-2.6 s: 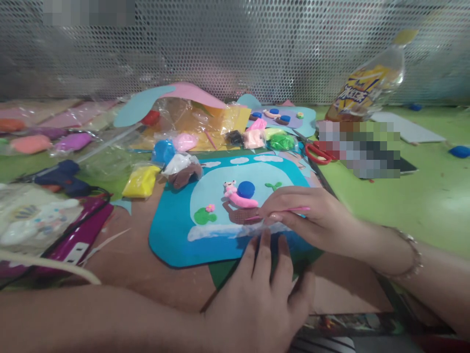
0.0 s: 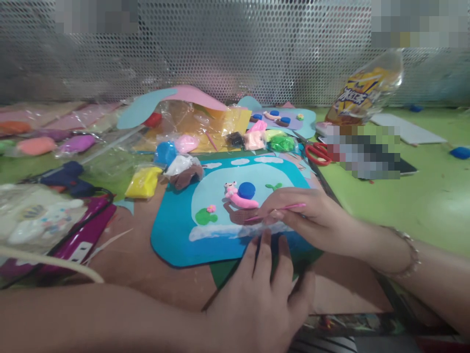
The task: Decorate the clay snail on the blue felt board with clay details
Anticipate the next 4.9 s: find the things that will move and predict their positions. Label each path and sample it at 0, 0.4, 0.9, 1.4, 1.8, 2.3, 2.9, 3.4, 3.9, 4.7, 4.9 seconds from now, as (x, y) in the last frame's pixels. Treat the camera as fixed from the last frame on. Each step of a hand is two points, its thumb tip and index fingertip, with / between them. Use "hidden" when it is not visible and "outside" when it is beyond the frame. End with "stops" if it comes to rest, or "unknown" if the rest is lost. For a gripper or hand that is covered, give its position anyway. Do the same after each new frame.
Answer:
pink clay sculpting tool: (275, 211) (276, 212) (276, 212) (276, 212) (276, 212) (276, 212) (276, 211) (276, 211) (277, 211) (288, 201) (289, 199)
right hand: (274, 212)/(261, 221) (274, 213)/(262, 221) (273, 213)/(262, 222) (274, 214)/(262, 222) (275, 213)/(263, 222) (275, 213)/(260, 223) (274, 213)/(259, 222) (275, 213)/(261, 223) (275, 212)/(263, 221) (284, 204)/(267, 207) (285, 201)/(273, 207)

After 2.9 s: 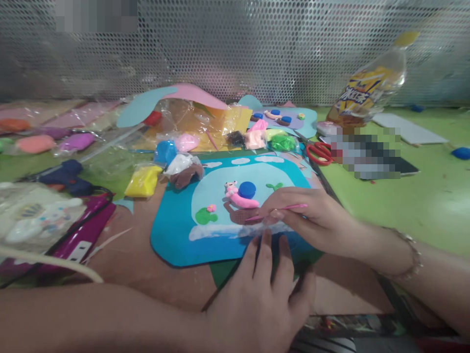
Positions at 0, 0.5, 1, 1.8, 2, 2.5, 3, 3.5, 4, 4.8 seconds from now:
pink clay sculpting tool: (277, 211) (277, 211) (278, 211) (289, 201) (290, 199) (292, 199) (275, 203) (268, 204) stops
left hand: (306, 329)/(311, 270) (306, 324)/(309, 269) (307, 323)/(310, 268) (309, 329)/(310, 269) (307, 325)/(309, 268) (303, 313)/(308, 269) (304, 311)/(310, 269) (304, 306)/(310, 267) (306, 312)/(312, 267) (306, 313)/(311, 268)
right hand: (274, 213)/(260, 222) (276, 213)/(262, 223) (275, 212)/(263, 222) (285, 204)/(268, 207) (286, 201)/(274, 207) (286, 202)/(277, 208) (274, 207)/(257, 211) (267, 206)/(253, 211) stops

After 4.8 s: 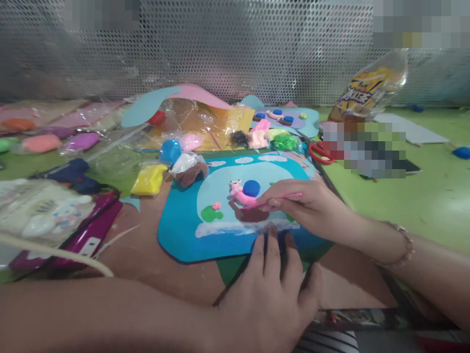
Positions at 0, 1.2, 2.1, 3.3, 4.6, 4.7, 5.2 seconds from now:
pink clay sculpting tool: (273, 201) (280, 198) (281, 198) (288, 198) (297, 198) (297, 197) (303, 194)
left hand: (311, 308)/(316, 264) (309, 301)/(316, 263) (310, 304)/(315, 262) (308, 297)/(314, 264) (313, 323)/(316, 265) stops
right hand: (271, 202)/(256, 206) (274, 201)/(262, 205) (275, 201)/(265, 206) (284, 200)/(272, 208) (297, 198)/(281, 205) (298, 197)/(282, 205) (299, 194)/(285, 202)

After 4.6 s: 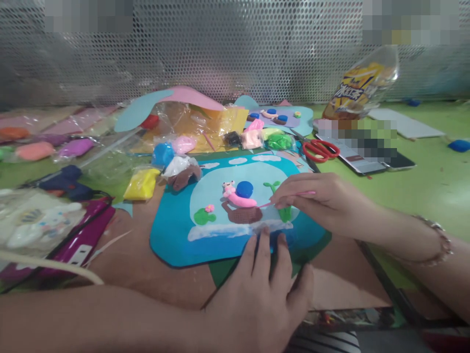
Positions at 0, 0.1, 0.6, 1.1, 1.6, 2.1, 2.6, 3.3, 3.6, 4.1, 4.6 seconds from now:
pink clay sculpting tool: (288, 198) (288, 198) (293, 194) (286, 200) (287, 200) (275, 201) (272, 202) (272, 201) (274, 200) (275, 198) (279, 197)
left hand: (307, 324)/(309, 266) (306, 318)/(309, 266) (305, 322)/(308, 265) (302, 309)/(307, 265) (302, 308)/(307, 266) (304, 316)/(309, 266) (304, 324)/(308, 265) stops
right hand: (288, 198)/(273, 206) (288, 198)/(274, 206) (290, 194)/(276, 203) (287, 200)/(275, 209) (287, 202)/(273, 209) (273, 202)/(261, 209) (273, 203)/(259, 210) (273, 201)/(259, 209) (274, 199)/(260, 208) (273, 198)/(261, 207) (274, 196)/(262, 203)

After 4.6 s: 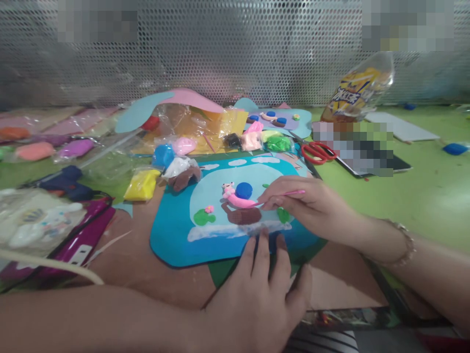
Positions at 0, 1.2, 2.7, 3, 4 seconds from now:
pink clay sculpting tool: (278, 198) (273, 211) (279, 204) stops
blue felt board with clay snail: (236, 208) (236, 208) (250, 214) stops
left hand: (302, 324)/(307, 267) (302, 316)/(308, 265) (304, 306)/(324, 286) (303, 305)/(326, 286) (306, 310)/(325, 286)
right hand: (273, 197)/(261, 204) (276, 212)/(254, 217) (276, 204)/(268, 214) (277, 205)/(270, 216) (279, 207)/(268, 216)

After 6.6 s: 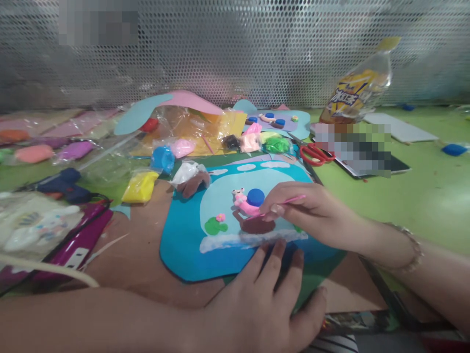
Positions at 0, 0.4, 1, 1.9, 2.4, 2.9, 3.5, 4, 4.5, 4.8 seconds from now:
pink clay sculpting tool: (276, 207) (274, 208) (270, 205) (273, 204) (277, 203) (272, 212) (274, 221) (278, 220) (275, 205) (272, 207)
left hand: (303, 312)/(324, 290) (306, 315)/(326, 294) (305, 316)/(326, 294) (308, 316)/(327, 296) (306, 315)/(327, 294) (307, 315)/(327, 294) (303, 313)/(327, 295) (304, 313)/(327, 294) (308, 318)/(328, 296) (310, 319)/(332, 299)
right hand: (273, 208)/(266, 219) (270, 210)/(263, 218) (265, 206)/(262, 213) (267, 205)/(263, 212) (271, 207)/(265, 215) (272, 213)/(261, 219) (276, 227)/(260, 233) (280, 224)/(263, 232) (274, 206)/(264, 217) (269, 205)/(266, 209)

